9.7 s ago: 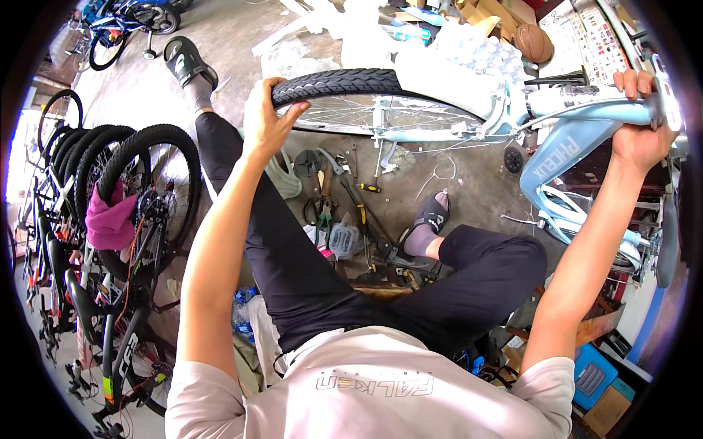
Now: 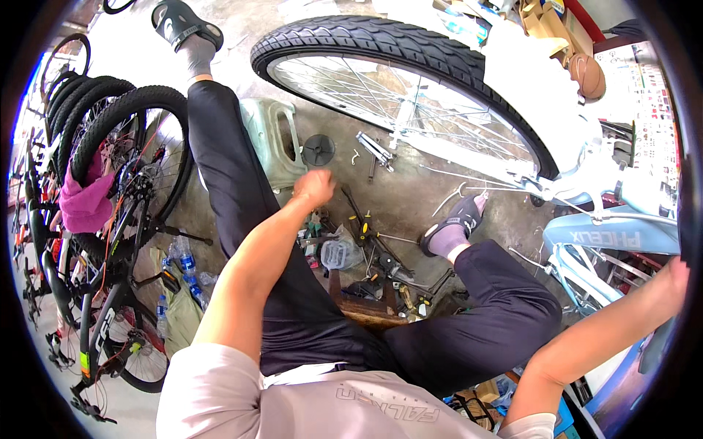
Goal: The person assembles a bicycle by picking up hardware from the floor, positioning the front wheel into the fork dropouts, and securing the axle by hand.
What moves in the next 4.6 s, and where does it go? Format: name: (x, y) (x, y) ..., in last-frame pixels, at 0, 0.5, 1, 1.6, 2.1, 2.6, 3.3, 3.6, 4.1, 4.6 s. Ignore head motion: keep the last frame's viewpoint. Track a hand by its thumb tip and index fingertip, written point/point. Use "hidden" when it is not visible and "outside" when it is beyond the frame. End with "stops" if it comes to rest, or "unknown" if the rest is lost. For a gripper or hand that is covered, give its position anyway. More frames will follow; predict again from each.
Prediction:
light blue bicycle: hidden (592, 201) (590, 221) (585, 254) (588, 232) (564, 221) stops
front wheel with black tire: (404, 112) (413, 105) (432, 116) (433, 120) (437, 118) (427, 123) stops
small hooked metal washer: (355, 157) (355, 157) (355, 157) (355, 157) (355, 157) (350, 156) (346, 151) (346, 144) (345, 151) (350, 168)
left hand: (323, 184)/(318, 182) (403, 27)/outside (486, 54)/(443, 6) (420, 33)/outside (371, 37)/(332, 3) (301, 72)/(292, 57) (323, 128)/(322, 126) (351, 152)/(352, 150) (348, 153)/(350, 152) (349, 172)/(350, 170)

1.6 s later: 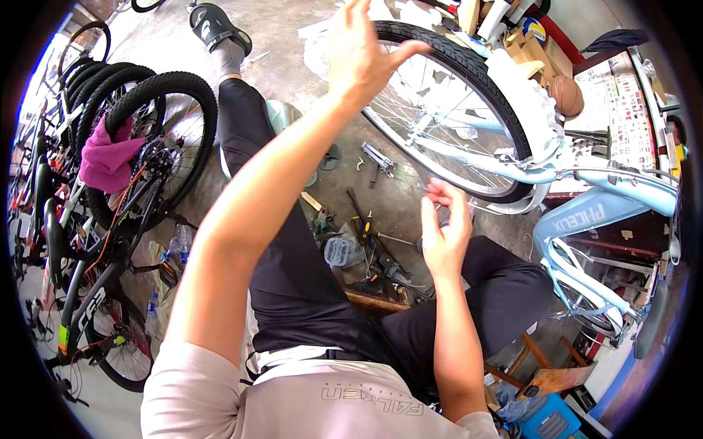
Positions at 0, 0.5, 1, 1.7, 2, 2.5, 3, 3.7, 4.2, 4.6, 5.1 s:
light blue bicycle: (555, 176) (554, 164) (527, 154) stops
pair of gray-blue brake levers: (379, 158) (379, 158) (379, 158) (379, 158) (379, 158) (379, 158) (379, 158) (379, 158) (397, 164) (407, 184) (407, 175)
small hooked metal washer: (359, 164) (359, 164) (357, 160) (354, 155) (358, 141) (356, 147) (356, 171) hidden hidden hidden hidden
left hand: (423, 45)/outside (386, 51)/(359, 24) (328, 77)/(320, 65) (337, 131)/(335, 130) (359, 152)/(360, 153) (356, 155)/(357, 154) (353, 178)/(354, 177) (366, 162)/(367, 174) (352, 128)/(355, 139) (356, 137)/(359, 146) (335, 109)/(342, 116)
right hand: (427, 202)/(436, 185) (378, 207)/(381, 208) (359, 176)/(368, 173) (359, 168)/(362, 167) (361, 160)/(362, 156) (362, 168)/(365, 158) (388, 180)/(389, 177) (384, 184)/(391, 175) (397, 176)/(404, 174) (407, 195)/(409, 196) (375, 166)/(377, 161)

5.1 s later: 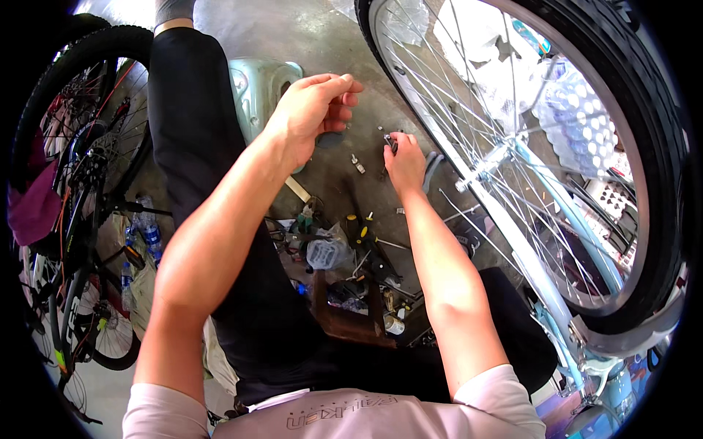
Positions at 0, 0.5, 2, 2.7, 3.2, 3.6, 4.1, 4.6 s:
small metal bolt: (388, 139) (380, 127) (377, 125) (323, 123) stops
left hand: (350, 77)/(360, 89) (338, 44)/(353, 56) (318, 15)/(330, 26) (324, 17)/(336, 28) (327, 18)/(339, 28) (334, 18)/(344, 28) (326, 14)/(337, 24) (332, 22)/(340, 34)
right hand: (389, 145)/(393, 138) (387, 140)/(390, 138) (386, 129)/(389, 123) (332, 128)/(334, 122) (333, 133)/(335, 114) (332, 125)/(338, 110) (413, 176)/(416, 170) (405, 206)/(416, 194)

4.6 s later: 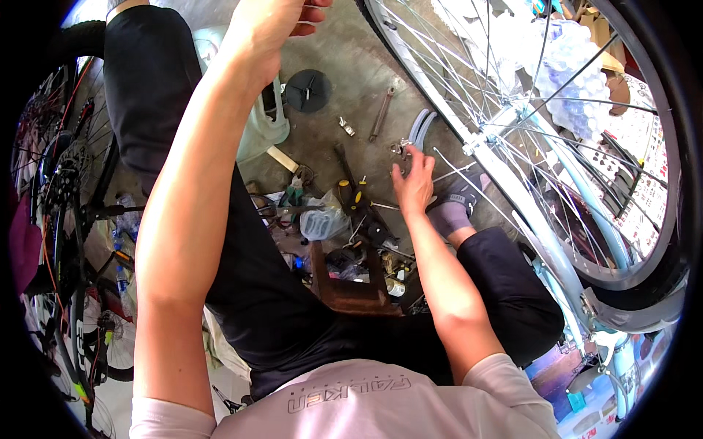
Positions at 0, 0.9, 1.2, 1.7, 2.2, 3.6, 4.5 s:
small silver metal fitting: (347, 126) (347, 126) (347, 126) (340, 121) (318, 78) (325, 123) (325, 123)
left hand: outside outside outside outside outside (361, 1)/(359, 20) outside/(358, 23)
right hand: (399, 168)/(410, 155) (394, 154)/(404, 159) (390, 150)/(401, 151) (340, 124)/(346, 117) (321, 82)/(326, 80) (390, 152)/(391, 129) (344, 146)/(340, 126)

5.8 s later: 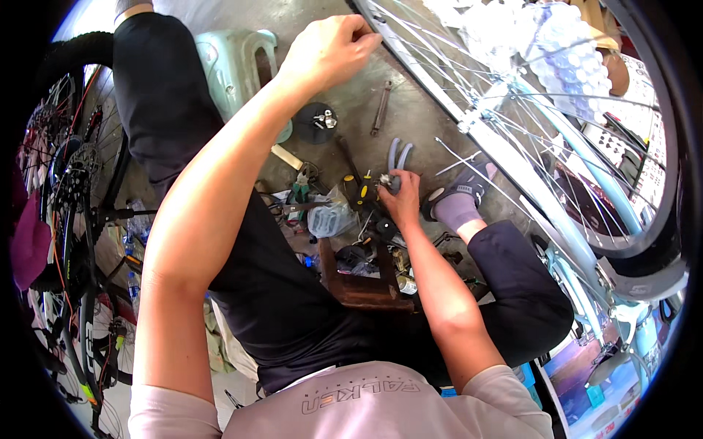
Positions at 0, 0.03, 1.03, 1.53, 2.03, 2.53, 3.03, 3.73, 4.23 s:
pair of gray-blue brake levers: (395, 165) (396, 164) (427, 210) stops
left hand: (376, 37)/(359, 37) (377, 39)/(360, 37) (451, 122)/(440, 106) (442, 107)/(430, 96) (439, 100)/(445, 108) (430, 90)/(442, 104) (443, 87)/(450, 105) (443, 90)/(447, 100) (431, 93)/(433, 107)
right hand: (384, 188)/(395, 174) (384, 186)/(396, 172) (467, 145)/(459, 132) (441, 137)/(432, 128) (437, 142)/(433, 138) (429, 145)/(424, 145) (432, 144)/(424, 144) (424, 145)/(418, 147) (471, 163)/(458, 172)

